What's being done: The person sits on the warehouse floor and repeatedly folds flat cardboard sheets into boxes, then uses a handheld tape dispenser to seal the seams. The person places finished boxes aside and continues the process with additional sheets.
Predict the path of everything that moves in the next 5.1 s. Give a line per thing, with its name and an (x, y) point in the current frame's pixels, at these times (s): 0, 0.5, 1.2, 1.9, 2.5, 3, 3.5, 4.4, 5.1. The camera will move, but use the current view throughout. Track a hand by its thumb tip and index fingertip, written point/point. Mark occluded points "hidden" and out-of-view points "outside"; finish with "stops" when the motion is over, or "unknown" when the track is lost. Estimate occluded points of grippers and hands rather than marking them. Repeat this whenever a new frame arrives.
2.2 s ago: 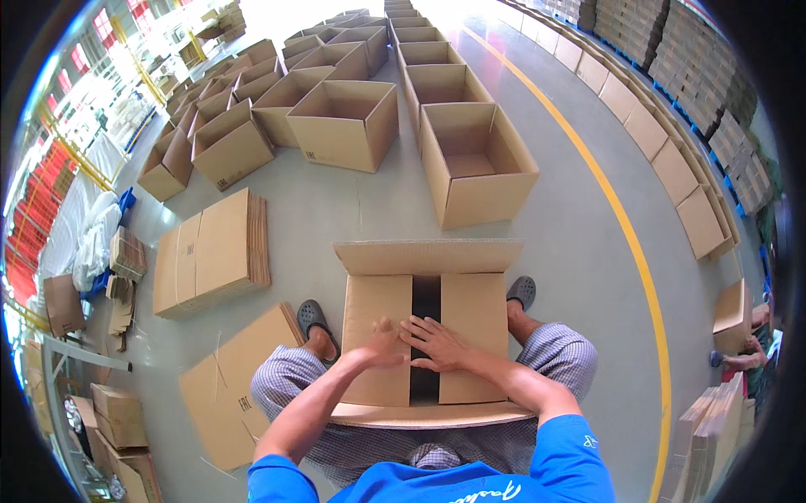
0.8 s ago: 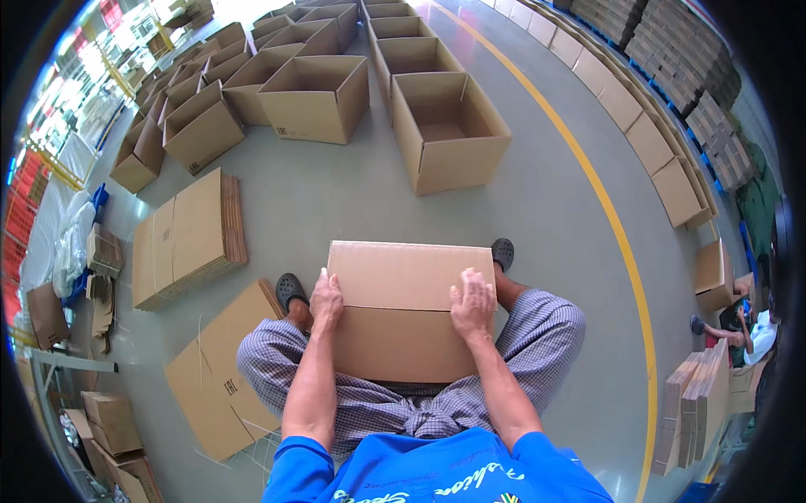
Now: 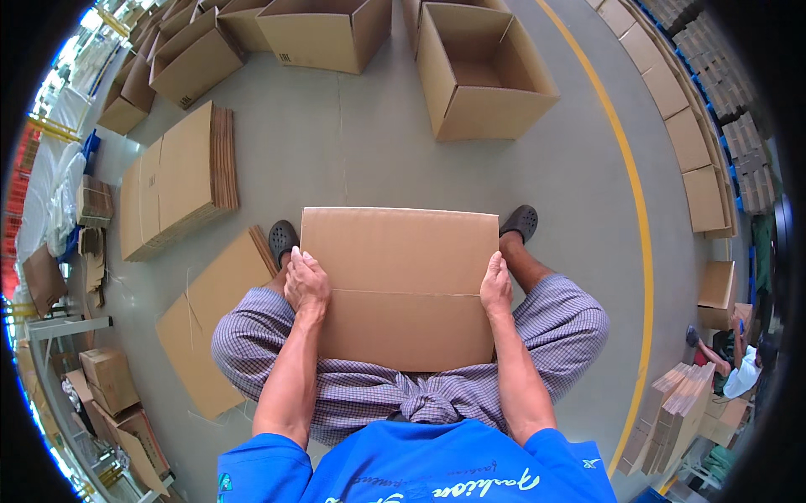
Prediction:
brown cardboard box: (401, 292) (398, 290) (439, 248) (413, 274) (399, 281) (431, 280) (441, 283) (441, 283) (409, 267)
blue handheld tape dispenser: hidden hidden (336, 426) (340, 404) (176, 321) (431, 282) (431, 283) (448, 287) (445, 287)
left hand: (307, 255)/(294, 247) (425, 262)/(412, 231) (300, 402)/(307, 405) (352, 404)/(350, 400) (188, 350)/(155, 306) (409, 281)/(408, 268) (411, 282)/(408, 270) (450, 280)/(419, 268) (453, 279)/(423, 266)
right hand: (497, 255)/(494, 256) (498, 252)/(511, 244) (519, 232)/(522, 229) (513, 244)/(515, 245) (489, 243)/(491, 244) (476, 238)/(479, 239) (460, 271)/(433, 281) (496, 262)/(491, 270) (473, 273)/(482, 272)

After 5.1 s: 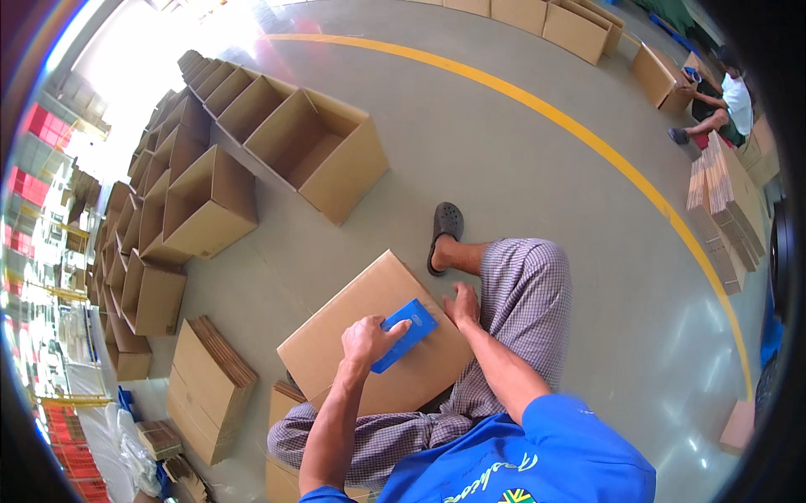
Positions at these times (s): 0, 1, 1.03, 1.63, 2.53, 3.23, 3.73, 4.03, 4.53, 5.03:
brown cardboard box: (378, 337) (361, 358) (361, 359) (361, 362) (359, 361) (331, 365) (360, 361) (362, 359) (318, 380) (296, 410)
blue handheld tape dispenser: (402, 334) (296, 413) (296, 414) (287, 419) (271, 421) (305, 408) (306, 405) (311, 404) stops
left hand: (406, 324)/(385, 329) (300, 415)/(292, 413) (302, 414)/(293, 412) (290, 421)/(284, 415) (277, 425)/(270, 421) (310, 408)/(302, 410) (312, 404)/(305, 406) (315, 405)/(310, 402) stops
right hand: (445, 294)/(453, 286) (435, 274)/(448, 277) (436, 273)/(448, 276) (445, 271)/(459, 276) (446, 271)/(459, 276) (410, 303)/(408, 274) (315, 394)/(302, 364) (317, 400)/(300, 364) (326, 399)/(300, 355) (327, 394)/(297, 355)

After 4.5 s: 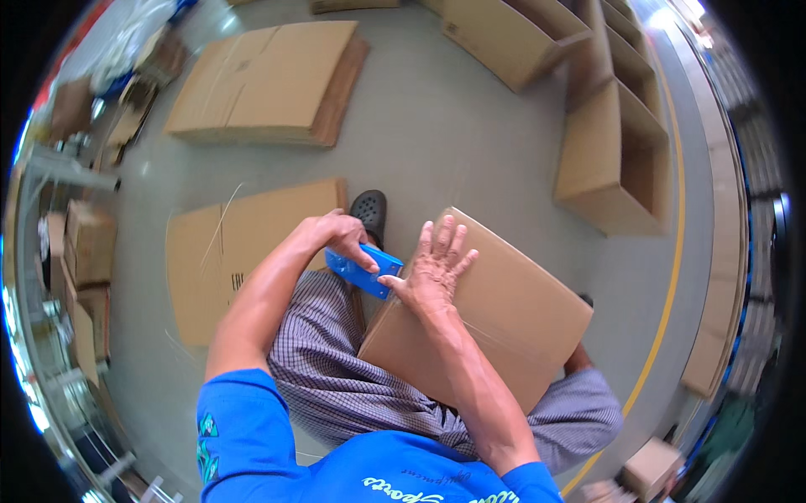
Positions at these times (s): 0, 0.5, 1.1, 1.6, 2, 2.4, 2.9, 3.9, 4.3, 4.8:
brown cardboard box: (476, 317) (465, 317) (480, 313) (568, 288) (568, 290) (565, 288) (562, 285) (574, 281) stops
blue handheld tape dispenser: (365, 268) (367, 264) (364, 262) (460, 316) (463, 315) (478, 319) (466, 316) (439, 321) (491, 298) (465, 281)
left hand: (375, 273)/(363, 254) (373, 268)/(355, 248) (372, 267)/(354, 248) (468, 321)/(450, 304) (462, 317)/(449, 309) (470, 321)/(453, 317) (462, 315)/(447, 316) (438, 309)/(431, 317) (504, 316)/(497, 303) (480, 290)/(474, 284)
right hand: (386, 281)/(433, 224) (397, 282)/(438, 226) (395, 364)/(381, 336) (510, 341)/(520, 334) (505, 291)/(542, 267) (501, 305)/(542, 270) (505, 311)/(544, 271) (504, 303)/(539, 264) (518, 306)/(533, 275) (510, 311)/(531, 279)

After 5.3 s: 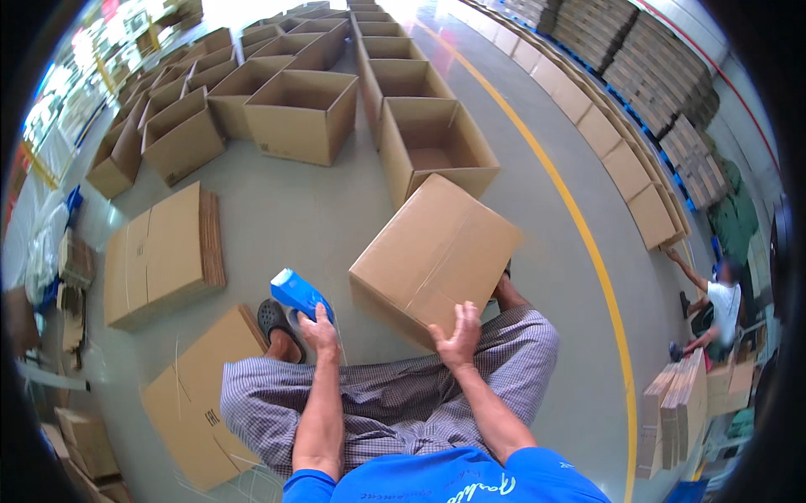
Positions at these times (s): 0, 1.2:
brown cardboard box: (435, 262) (409, 264)
left hand: (321, 302)/(311, 304) (305, 308)/(305, 303)
right hand: (435, 329)/(462, 307) (396, 336)/(394, 308)

